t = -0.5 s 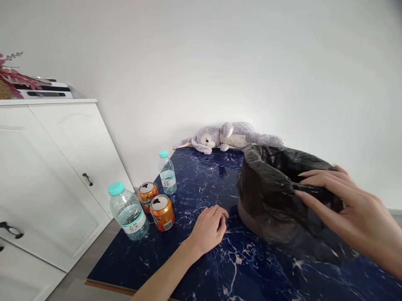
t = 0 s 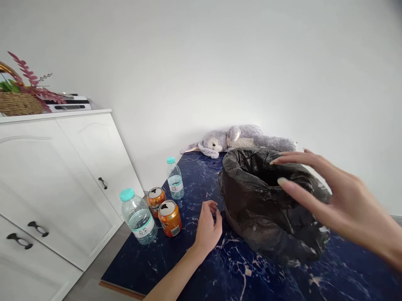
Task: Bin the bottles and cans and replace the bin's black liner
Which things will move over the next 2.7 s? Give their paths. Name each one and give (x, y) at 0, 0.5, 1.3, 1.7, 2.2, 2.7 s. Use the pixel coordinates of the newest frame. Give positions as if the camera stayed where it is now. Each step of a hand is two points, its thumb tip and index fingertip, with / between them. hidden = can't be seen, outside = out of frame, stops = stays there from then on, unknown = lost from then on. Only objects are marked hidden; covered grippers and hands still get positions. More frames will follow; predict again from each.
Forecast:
small clear bottle with teal cap: (175, 180) (175, 180) (179, 178) (257, 102) (257, 170) (243, 173)
left hand: (217, 210)/(217, 207) (215, 217)/(220, 212) (182, 160)/(179, 159) (245, 90)/(247, 64) (264, 165)/(271, 157) (246, 160)/(242, 151)

